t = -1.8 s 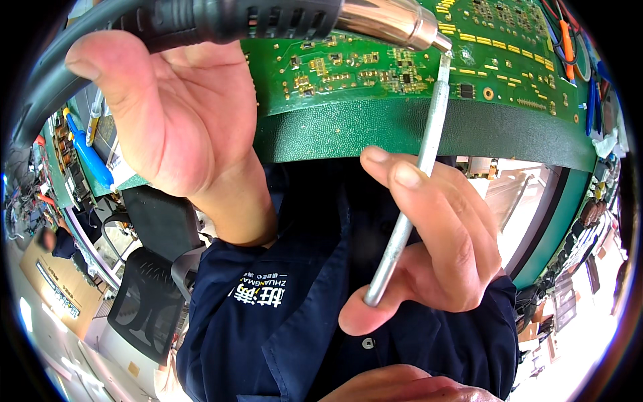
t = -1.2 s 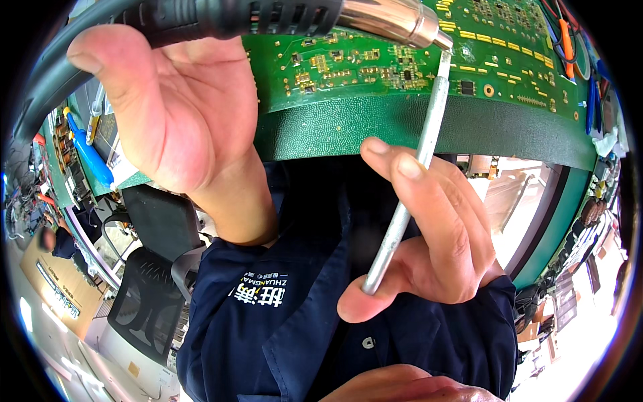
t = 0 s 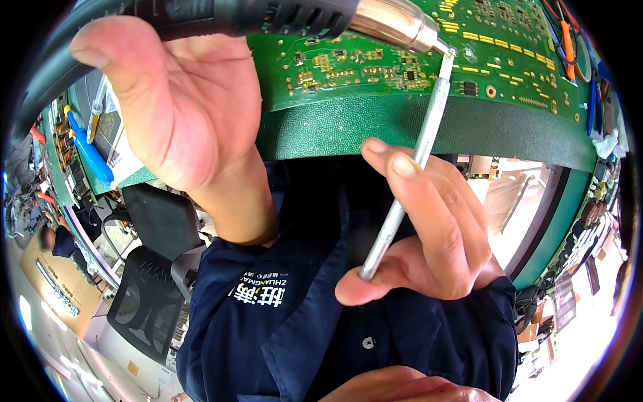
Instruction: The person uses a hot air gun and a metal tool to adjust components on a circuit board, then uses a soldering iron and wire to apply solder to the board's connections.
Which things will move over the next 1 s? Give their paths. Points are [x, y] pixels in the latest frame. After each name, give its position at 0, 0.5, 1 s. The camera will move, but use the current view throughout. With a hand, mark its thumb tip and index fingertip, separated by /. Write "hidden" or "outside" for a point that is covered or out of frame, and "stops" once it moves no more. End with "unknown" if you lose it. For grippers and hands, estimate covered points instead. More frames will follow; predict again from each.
silver metal scalpel tool: [418, 167] [426, 161] [477, 170]
right hand: [338, 302]/[417, 146] [365, 271]/[408, 156] [462, 353]/[477, 176]

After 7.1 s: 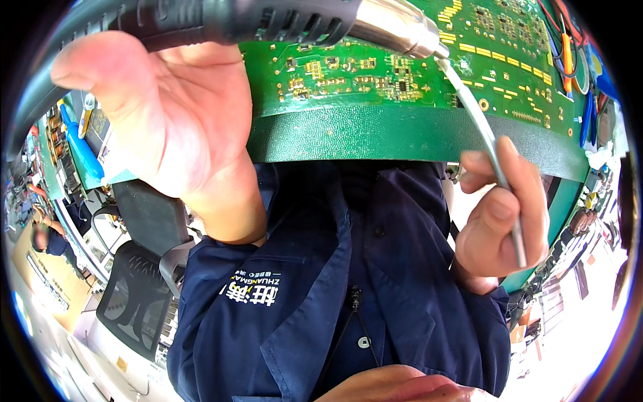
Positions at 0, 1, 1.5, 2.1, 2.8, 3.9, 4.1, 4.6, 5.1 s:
silver metal scalpel tool: [494, 153] [498, 149] [536, 163] [536, 148] [536, 158] [554, 60] [556, 63] [552, 57] hidden
right hand: [502, 206]/[502, 130] [495, 205]/[501, 134] [560, 216]/[550, 154] [568, 182]/[549, 134] [567, 197]/[546, 138] [592, 72]/[559, 43] [595, 78]/[565, 48] unknown

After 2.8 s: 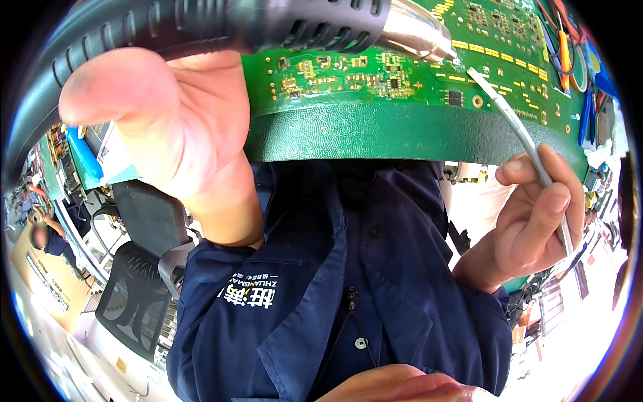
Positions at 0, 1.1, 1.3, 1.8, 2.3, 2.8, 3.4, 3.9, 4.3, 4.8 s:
silver metal scalpel tool: [533, 156] [551, 58] [553, 61] [549, 55] hidden hidden hidden hidden hidden hidden
left hand: [89, 114]/[105, 33] [124, 85]/[94, 73] [128, 88]/[90, 70] [110, 99]/[96, 61] [107, 101]/[98, 55] [102, 100]/[97, 49] [96, 103]/[97, 42] [91, 105]/[97, 36] [87, 106]/[96, 33] [82, 109]/[98, 27]
right hand: [565, 195]/[543, 136] [590, 69]/[555, 41] [593, 75]/[562, 46] unknown

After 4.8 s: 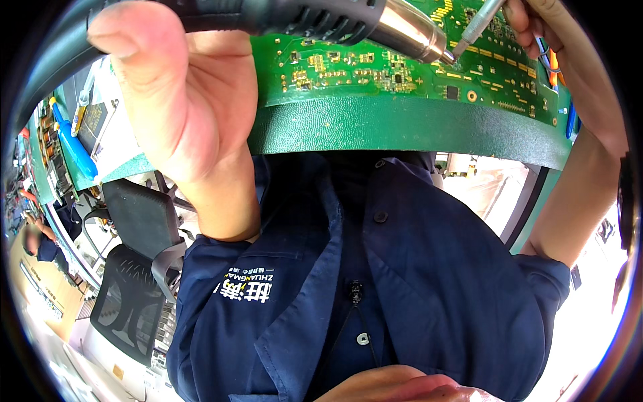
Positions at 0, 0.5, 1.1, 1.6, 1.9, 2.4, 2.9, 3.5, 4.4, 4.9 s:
black hot air gun with metal nozzle: [236, 13] [236, 14] [242, 14] [236, 14] [236, 13] [228, 15] [222, 17] [217, 15] [217, 10] [225, 12]
silver metal scalpel tool: hidden hidden [530, 162] [479, 154] [490, 159] [483, 149] [486, 153] [501, 139] [488, 142] [507, 144]
left hand: [82, 97]/[104, 12] [81, 95]/[109, 3] [76, 105]/[107, 7] [74, 101]/[111, 1] [72, 99]/outside [64, 105]/outside unknown

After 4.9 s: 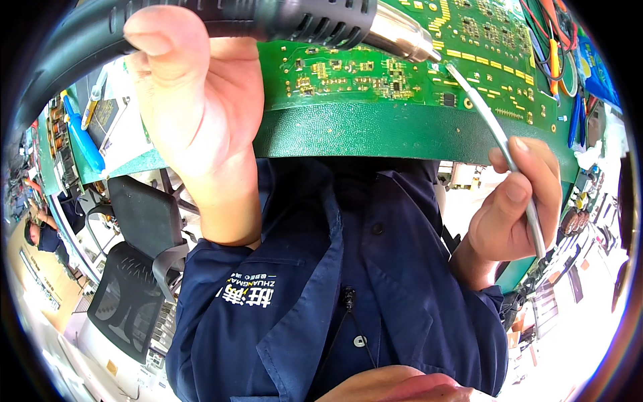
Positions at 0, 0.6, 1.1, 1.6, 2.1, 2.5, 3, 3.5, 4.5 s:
black hot air gun with metal nozzle: [236, 17] [234, 16] [233, 17] [193, 8] [74, 116] hidden hidden hidden hidden
silver metal scalpel tool: [505, 149] [509, 139] [516, 150] [587, 148] [564, 160] [539, 102] [537, 113] stops
right hand: [516, 175]/[523, 138] [515, 173]/[522, 130] [532, 184]/[534, 137] [590, 196]/[590, 158] [565, 175]/[569, 169] [536, 138]/[546, 124] unknown

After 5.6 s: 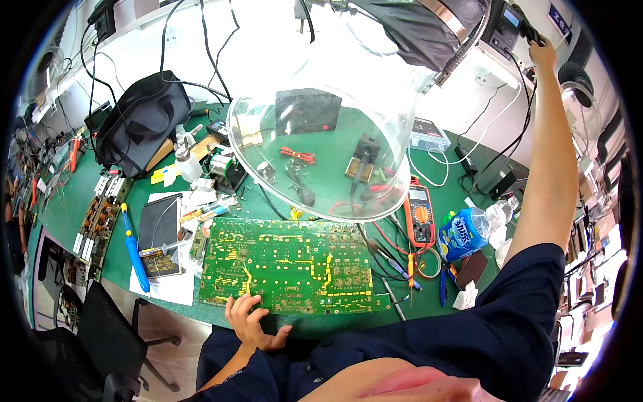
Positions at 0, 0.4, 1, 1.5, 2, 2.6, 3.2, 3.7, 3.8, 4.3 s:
black hot air gun with metal nozzle: [528, 29] [530, 34] [532, 43] [531, 44] [531, 45] [529, 43] hidden hidden hidden hidden
left hand: [292, 323]/[263, 310] [293, 326]/[264, 312] [292, 326]/[265, 312] [288, 321]/[264, 308] [287, 321]/[263, 309] [284, 319]/[264, 307] [288, 309]/[268, 293] [288, 304]/[268, 286] [288, 305]/[268, 288] [287, 309]/[268, 290]
right hand: [531, 37]/[539, 33] [539, 49]/[536, 34] [541, 59]/[542, 47] [541, 63]/[542, 53] [542, 66]/[539, 61] [545, 68]/[550, 66] [539, 175]/[541, 164] [418, 276]/[419, 267] [414, 273]/[415, 265] [388, 186]/[391, 178]

